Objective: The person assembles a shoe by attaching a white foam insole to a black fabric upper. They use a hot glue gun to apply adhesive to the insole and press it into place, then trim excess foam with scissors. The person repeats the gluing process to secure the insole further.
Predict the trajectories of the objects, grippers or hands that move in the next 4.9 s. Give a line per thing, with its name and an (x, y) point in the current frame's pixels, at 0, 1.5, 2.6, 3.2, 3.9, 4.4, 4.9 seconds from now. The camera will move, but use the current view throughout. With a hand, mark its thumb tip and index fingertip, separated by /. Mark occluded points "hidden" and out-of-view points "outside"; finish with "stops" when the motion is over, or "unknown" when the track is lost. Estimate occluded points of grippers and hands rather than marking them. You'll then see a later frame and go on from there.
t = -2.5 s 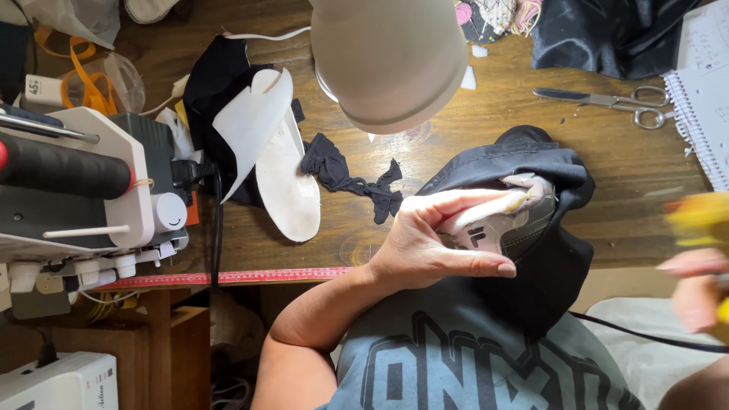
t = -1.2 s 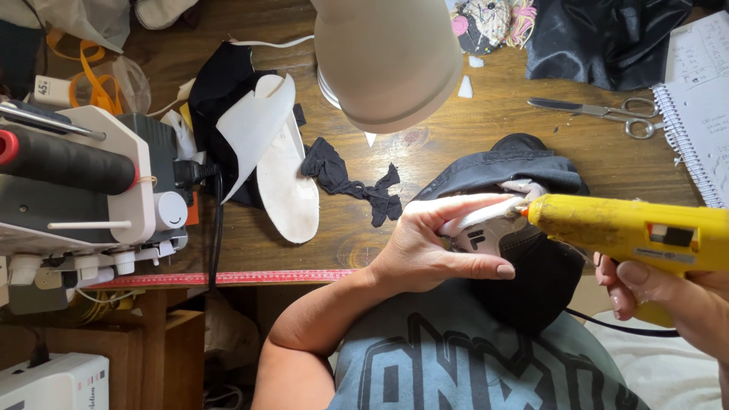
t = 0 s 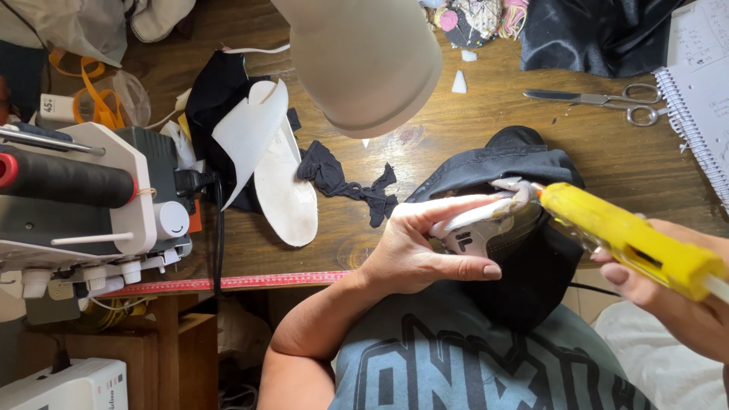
grey sneaker wrapped in black fabric: (503, 222) (515, 221) (522, 227) (542, 246) (547, 246) (546, 248) (553, 250)
yellow hot glue gun: (632, 241) (630, 166) stops
left hand: (491, 273)/(498, 200) (512, 285)/(509, 210) (537, 299)/(540, 245) (534, 287)/(542, 239) (543, 252)/(552, 251) (537, 245)/(542, 244) (528, 266)/(546, 249)
right hand: (619, 264)/(608, 252) (576, 171)/(534, 199) (543, 233)/(549, 233) (570, 262)/(559, 258) (586, 271)/(595, 267) (584, 277)/(604, 266) (601, 285)/(589, 279)

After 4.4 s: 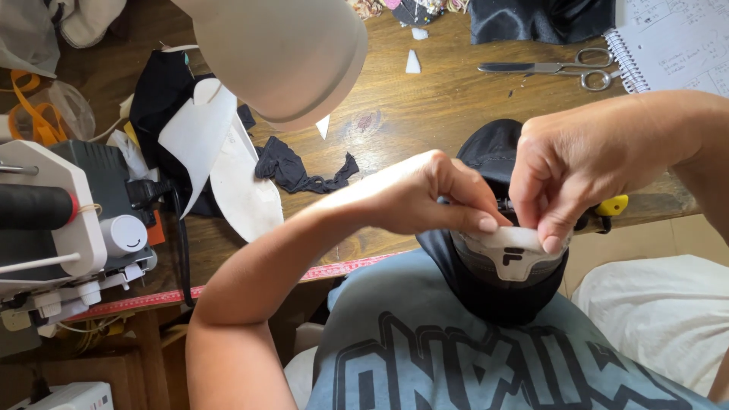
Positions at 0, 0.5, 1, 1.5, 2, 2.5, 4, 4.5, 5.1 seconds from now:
grey sneaker wrapped in black fabric: (505, 233) (513, 235) (522, 236) (559, 248) (577, 261) (573, 259) (577, 262) (578, 260) (583, 257)
left hand: (493, 233)/(500, 230) (488, 254)/(505, 234) (499, 260)/(518, 238) (493, 225)/(519, 238) (521, 244)/(532, 254) (515, 232)/(534, 259) (505, 224)/(562, 267) (511, 232)/(564, 263) (529, 229)/(572, 263)
right hand: (545, 259)/(564, 246) (562, 265)/(551, 261) (569, 271)/(551, 263) (563, 248)/(561, 243) (579, 272)/(568, 252) (573, 274)/(563, 249) (577, 275)/(584, 257) (577, 281)/(589, 261) (576, 280)/(592, 259)

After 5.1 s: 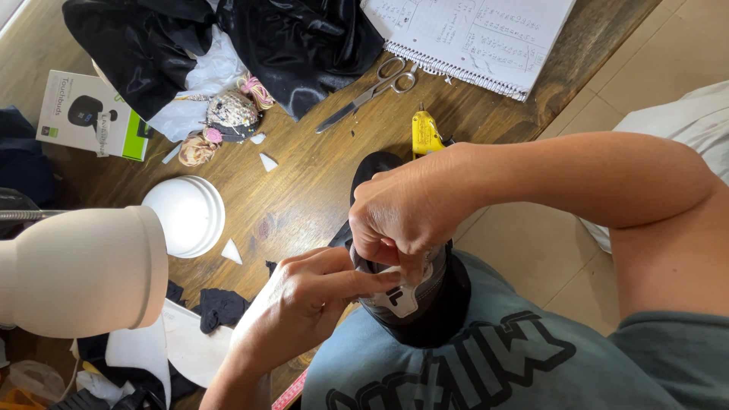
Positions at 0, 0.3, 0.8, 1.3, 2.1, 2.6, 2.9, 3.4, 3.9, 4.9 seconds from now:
grey sneaker wrapped in black fabric: (408, 268) (409, 268) (409, 270) (397, 261) (411, 264) (411, 262) (411, 261) (405, 259) (381, 272) (342, 274)
left hand: (356, 274)/(397, 282) (356, 277)/(397, 281) (349, 278)/(398, 282) (350, 277)/(401, 274) (351, 273)/(397, 276) (356, 276)/(400, 283) (357, 278)/(399, 283) (358, 281)/(394, 288) (365, 294)/(385, 293) (354, 312)/(367, 290)
right hand: (419, 286)/(416, 264) (420, 287)/(417, 265) (422, 261)/(424, 258) (427, 253)/(433, 245) (422, 248)/(432, 256) (404, 268)/(410, 266) (409, 265)/(405, 267) (423, 184)/(403, 197) (451, 186)/(435, 182) (414, 225)/(417, 198)

